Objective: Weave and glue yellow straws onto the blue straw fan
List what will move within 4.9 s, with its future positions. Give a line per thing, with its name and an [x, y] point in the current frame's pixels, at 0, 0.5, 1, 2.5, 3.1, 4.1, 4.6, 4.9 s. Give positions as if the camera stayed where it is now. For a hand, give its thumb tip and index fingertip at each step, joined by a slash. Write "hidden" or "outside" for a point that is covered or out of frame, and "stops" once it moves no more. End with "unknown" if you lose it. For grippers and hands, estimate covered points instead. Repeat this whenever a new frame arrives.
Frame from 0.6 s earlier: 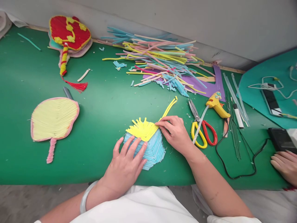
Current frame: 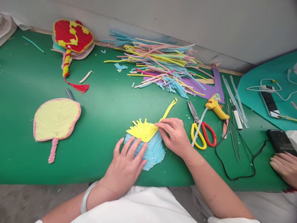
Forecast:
left hand: [146, 159]/[147, 146] [134, 153]/[138, 141] [132, 151]/[133, 136] [134, 152]/[127, 135] [132, 150]/[123, 134] [132, 150]/[125, 134] stops
right hand: [160, 128]/[154, 127] [147, 143]/[142, 135] [146, 143]/[141, 139] [145, 143]/[141, 142] [141, 146]/[140, 142] [159, 132]/[153, 131] [157, 129]/[159, 134] [156, 128]/[160, 133]

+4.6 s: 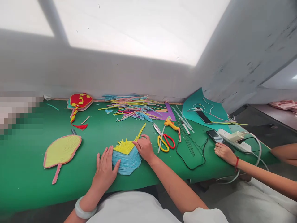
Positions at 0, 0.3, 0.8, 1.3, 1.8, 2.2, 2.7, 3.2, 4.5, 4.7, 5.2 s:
blue and yellow straw fan: [126, 157] [126, 157] [126, 157] [126, 157] [126, 157] [127, 156] [125, 163] stops
left hand: [118, 159]/[113, 146] [118, 159]/[113, 146] [119, 159]/[113, 146] [119, 159]/[112, 145] [120, 161]/[116, 147] [123, 169]/[128, 163] [121, 176]/[123, 163] [131, 178]/[130, 158] [132, 176]/[131, 157] stops
right hand: [133, 141]/[137, 147] [133, 141]/[137, 146] [132, 141]/[136, 146] [135, 140]/[136, 145] [127, 155]/[124, 143] [139, 144]/[135, 143] [138, 158]/[135, 153] [134, 159]/[131, 150] [133, 154]/[131, 155] [134, 153]/[132, 153] [140, 150]/[135, 149]

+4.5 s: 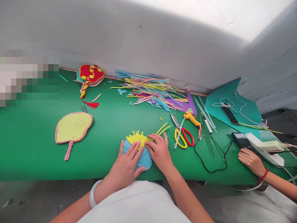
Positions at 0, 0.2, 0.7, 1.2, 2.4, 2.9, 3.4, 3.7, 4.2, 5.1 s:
left hand: [145, 167]/[146, 148] [145, 167]/[146, 148] [145, 167]/[145, 149] [144, 166]/[147, 151] [133, 153]/[132, 139] [135, 156]/[135, 140] [139, 163]/[141, 146] [139, 163]/[141, 146] [139, 163]/[141, 146] [139, 161]/[138, 142]
right hand: [147, 144]/[145, 145] [149, 144]/[146, 143] [156, 142]/[150, 139] [157, 141]/[152, 138] [150, 144]/[145, 140] [152, 144]/[146, 136] [161, 142]/[155, 133] [156, 143]/[152, 132] [138, 155]/[137, 139] [142, 158]/[142, 143]

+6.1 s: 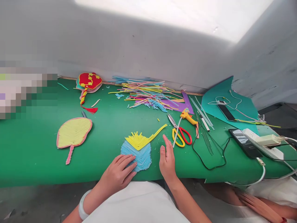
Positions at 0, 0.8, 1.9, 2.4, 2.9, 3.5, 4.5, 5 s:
long yellow straw: hidden hidden [146, 88] [203, 64] [165, 98] [130, 147] [143, 155] [140, 147]
left hand: [133, 169]/[137, 165] [130, 160]/[136, 151] [123, 150]/[121, 138] [122, 149]/[121, 137] [122, 149]/[121, 138] [117, 141]/[122, 135] [122, 146]/[126, 141] [131, 155]/[131, 144]
right hand: [162, 148]/[163, 136] [164, 147]/[164, 138] [161, 88]/[163, 86] [233, 70]/[232, 71] [180, 115]/[179, 118] [169, 152]/[167, 153] [139, 153]/[136, 153] [143, 148]/[141, 148]

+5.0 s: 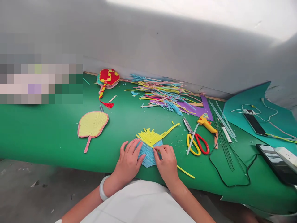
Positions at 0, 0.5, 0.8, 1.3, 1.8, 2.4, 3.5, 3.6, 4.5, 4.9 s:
long yellow straw: [153, 148] [153, 150] [153, 150] [153, 150] [154, 149] [155, 147] [159, 139] [159, 139] [161, 141] [161, 141]
right hand: [156, 149]/[154, 149] [156, 151]/[153, 151] [155, 152]/[153, 152] [155, 151]/[152, 152] [155, 149]/[153, 150] [155, 147]/[152, 148] [155, 145]/[152, 149] [156, 145]/[152, 149] [164, 140]/[163, 141] [166, 139]/[164, 140]

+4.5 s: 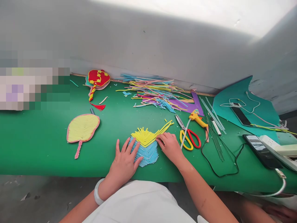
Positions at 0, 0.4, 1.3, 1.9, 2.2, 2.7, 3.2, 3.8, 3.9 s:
left hand: [142, 156]/[141, 143] [141, 156]/[140, 142] [122, 148]/[120, 150] [125, 147]/[124, 147] [126, 147]/[125, 146] [130, 149]/[129, 148] [143, 144]/[145, 147] stops
right hand: [157, 139]/[157, 140] [159, 137]/[157, 138] [211, 138]/[205, 137] [207, 137]/[204, 137] [203, 133]/[203, 131] [194, 119]/[200, 115] [195, 119]/[199, 115] [196, 118]/[199, 114] [197, 117]/[201, 113]

